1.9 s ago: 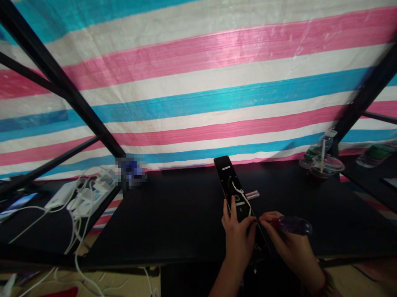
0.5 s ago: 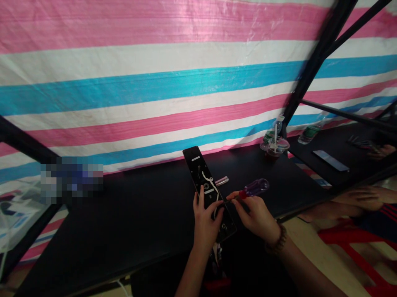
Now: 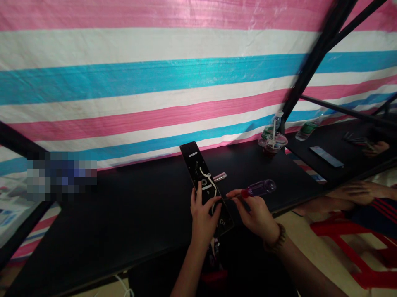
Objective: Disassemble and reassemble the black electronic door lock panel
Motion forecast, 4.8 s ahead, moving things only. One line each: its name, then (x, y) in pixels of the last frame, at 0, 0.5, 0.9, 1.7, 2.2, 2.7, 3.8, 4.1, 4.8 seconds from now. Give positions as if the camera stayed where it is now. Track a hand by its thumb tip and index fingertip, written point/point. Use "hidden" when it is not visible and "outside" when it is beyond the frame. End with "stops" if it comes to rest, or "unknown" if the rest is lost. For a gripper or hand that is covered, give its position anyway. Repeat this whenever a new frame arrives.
purple and red screwdriver: (246, 193) (247, 195) (245, 194) (232, 194) (241, 189) (237, 197) (241, 187) (244, 186) (233, 192)
right hand: (235, 200)/(227, 198) (236, 200)/(227, 199) (235, 200)/(226, 199) (225, 199)/(221, 200) (234, 197)/(226, 197) (227, 200)/(223, 200) (233, 195)/(227, 193) (234, 194)/(228, 192) (226, 198)/(223, 198)

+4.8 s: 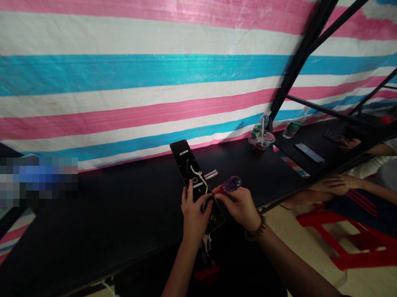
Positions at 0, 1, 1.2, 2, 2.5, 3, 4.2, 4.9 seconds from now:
purple and red screwdriver: (223, 189) (232, 184) (230, 185) (221, 183) (228, 193) (231, 190) stops
right hand: (216, 194)/(213, 195) (224, 190)/(218, 191) (223, 192)/(217, 193) (214, 190)/(213, 192) (219, 196)/(214, 197) stops

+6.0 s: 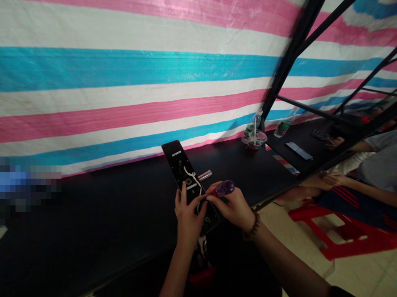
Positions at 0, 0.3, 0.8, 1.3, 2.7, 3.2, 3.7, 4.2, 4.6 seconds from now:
purple and red screwdriver: (216, 191) (217, 187) (225, 179) (222, 190) (232, 179) (243, 179) (250, 184) (249, 187) (251, 189)
white lock cable: (198, 183) (198, 183) (199, 184) (200, 184) (197, 185) (198, 187) (201, 188) (204, 191) (204, 190)
left hand: (202, 201)/(204, 196) (202, 201)/(205, 196) (202, 201)/(205, 196) (203, 203)/(206, 197) (198, 203)/(203, 198) (197, 203)/(198, 198) (199, 213)/(201, 208) (198, 216)/(205, 215) (205, 217)/(204, 218)
right hand: (209, 197)/(206, 197) (212, 194)/(205, 197) (218, 188)/(211, 187) (212, 197)/(208, 198) (218, 188)/(214, 190) (226, 185)/(223, 187) (234, 188)/(230, 191) (234, 190)/(229, 193) (234, 192)/(228, 194)

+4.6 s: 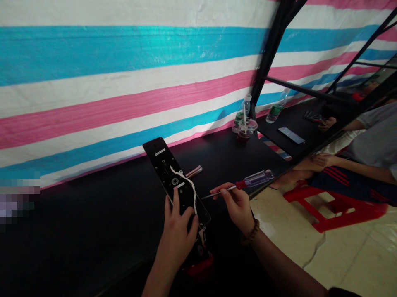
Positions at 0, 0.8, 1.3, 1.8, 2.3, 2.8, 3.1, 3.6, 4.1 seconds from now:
purple and red screwdriver: (240, 185) (237, 194) (214, 225) (216, 217) (225, 204) (203, 171) (215, 158) (220, 159) (217, 164)
white lock cable: (194, 189) (188, 183) (186, 181) (188, 179) (181, 180) (182, 180) (184, 180) (188, 181) (188, 182)
left hand: (195, 217)/(195, 217) (192, 210)/(193, 211) (190, 203)/(192, 209) (191, 205)/(192, 210) (184, 201)/(188, 207) (186, 202)/(189, 207) (188, 204)/(191, 211) (192, 207)/(194, 213) (193, 208)/(195, 213)
right hand: (221, 190)/(216, 192) (217, 193)/(209, 192) (204, 208)/(195, 205) (209, 211)/(200, 205) (213, 196)/(201, 192) (195, 177)/(196, 188) (213, 163)/(207, 173) (209, 164)/(206, 173) (206, 169)/(203, 176)

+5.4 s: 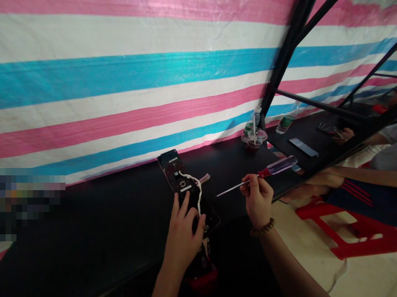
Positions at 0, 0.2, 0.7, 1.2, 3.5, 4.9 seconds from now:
black electronic door lock panel: (188, 193) (188, 194) (187, 194) (187, 194) (187, 199) (185, 202)
purple and red screwdriver: (261, 175) (260, 175) (257, 178) (243, 184) (216, 183) (216, 183)
black lock cover plate: (186, 189) (187, 189) (185, 190) (185, 190) (271, 208) (230, 173)
small brass-colored metal plate: hidden hidden hidden hidden (185, 194) (167, 218)
left hand: (202, 217)/(200, 221) (204, 217)/(201, 221) (183, 213)/(185, 209) (162, 216)/(163, 212) (173, 191)/(165, 183) (162, 217)/(163, 211)
right hand: (252, 176)/(244, 182) (250, 176)/(242, 182) (252, 177)/(241, 186) (240, 181)/(232, 190) (267, 158)/(255, 155) (179, 196)/(177, 192)

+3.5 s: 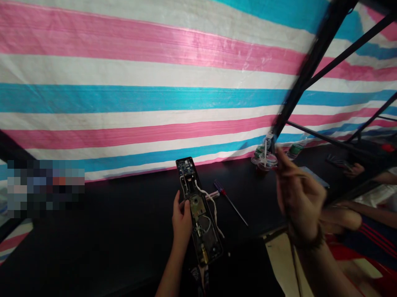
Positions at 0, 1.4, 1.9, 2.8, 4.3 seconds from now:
black lock cover plate: (290, 223) (243, 191) stops
white lock cable: (215, 207) (215, 207) (215, 207) hidden (229, 184)
small brass-colored metal plate: (197, 205) (176, 228) stops
left hand: (187, 200)/(179, 192) (173, 225)/(173, 220) (180, 177)/(181, 175) (180, 173)/(179, 172) (186, 204)/(182, 195)
right hand: (285, 178)/(273, 174) (193, 205)/(192, 202) (224, 210)/(220, 209) (189, 191)/(186, 191) (193, 172)/(192, 173)

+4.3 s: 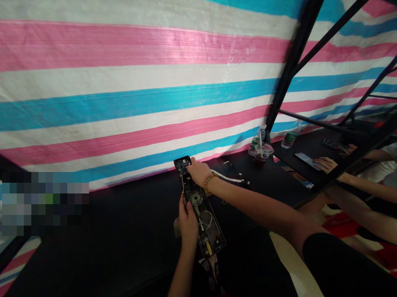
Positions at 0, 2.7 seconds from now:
white lock cable: (227, 178) (230, 191)
right hand: (191, 171)/(190, 172) (211, 204)/(208, 204)

